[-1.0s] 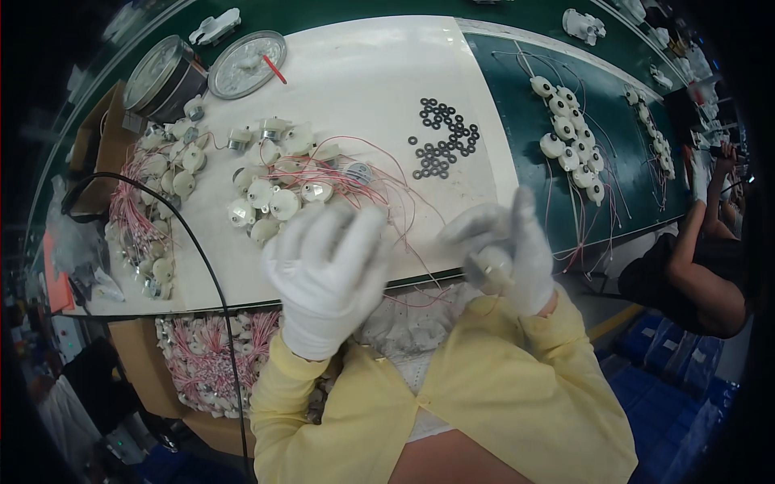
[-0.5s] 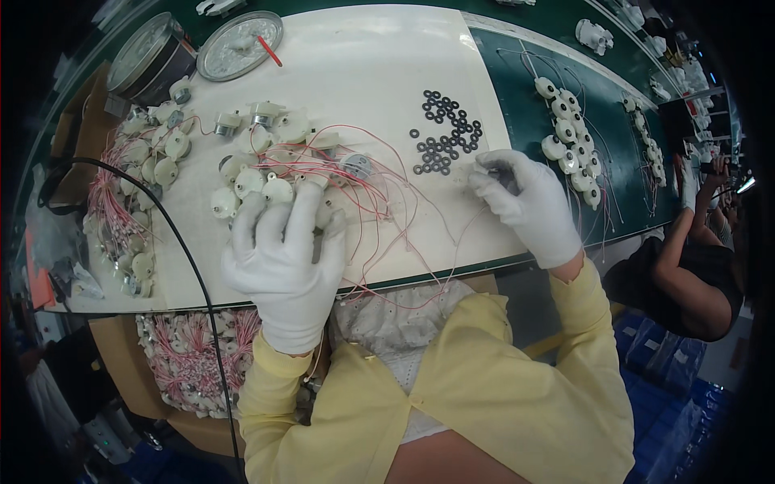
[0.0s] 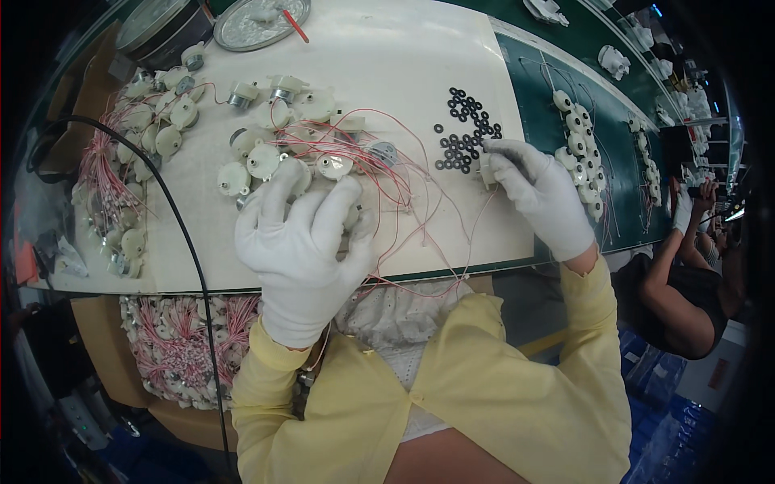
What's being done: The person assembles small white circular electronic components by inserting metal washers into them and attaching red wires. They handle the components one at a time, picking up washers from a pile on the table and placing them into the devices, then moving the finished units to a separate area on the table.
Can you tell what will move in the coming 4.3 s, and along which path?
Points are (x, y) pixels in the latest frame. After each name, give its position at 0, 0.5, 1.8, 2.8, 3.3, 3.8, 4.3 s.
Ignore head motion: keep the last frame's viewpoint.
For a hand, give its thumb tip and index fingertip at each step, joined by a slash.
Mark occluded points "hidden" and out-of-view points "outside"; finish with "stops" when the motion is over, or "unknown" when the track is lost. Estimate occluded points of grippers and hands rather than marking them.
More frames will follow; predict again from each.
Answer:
white round motor with red wires: (493, 171) (486, 167) (514, 200) (549, 94) (524, 90) (532, 88) (547, 112)
white round motor with red wires: (352, 215) (357, 215) (345, 214) (341, 209) (339, 215) (335, 215) (330, 212)
left hand: (354, 218)/(354, 185) (360, 219)/(357, 181) (353, 212)/(353, 177) (346, 212)/(348, 178) (341, 214)/(349, 180) (342, 212)/(341, 181) (330, 213)/(333, 178)
right hand: (492, 166)/(483, 150) (472, 171)/(477, 153) (523, 212)/(535, 181) (555, 112)/(558, 88) (546, 96)/(529, 83) (564, 79)/(542, 81) (588, 102)/(580, 100)

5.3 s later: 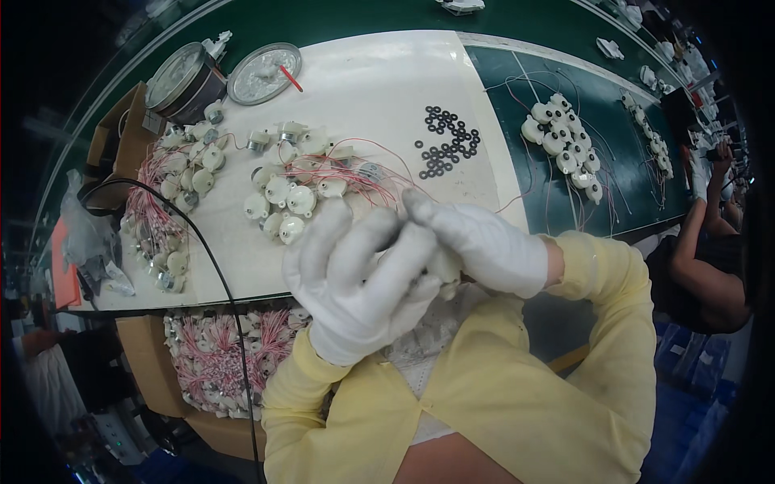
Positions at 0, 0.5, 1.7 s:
white round motor with red wires: (438, 266) (548, 211) (499, 150)
white round motor with red wires: (367, 174) hidden (386, 232)
left hand: (413, 254)/(419, 233) (384, 180)/(377, 168) (391, 232)/(375, 215)
right hand: (407, 210)/(391, 264) (531, 191)/(502, 215) (496, 155)/(486, 136)

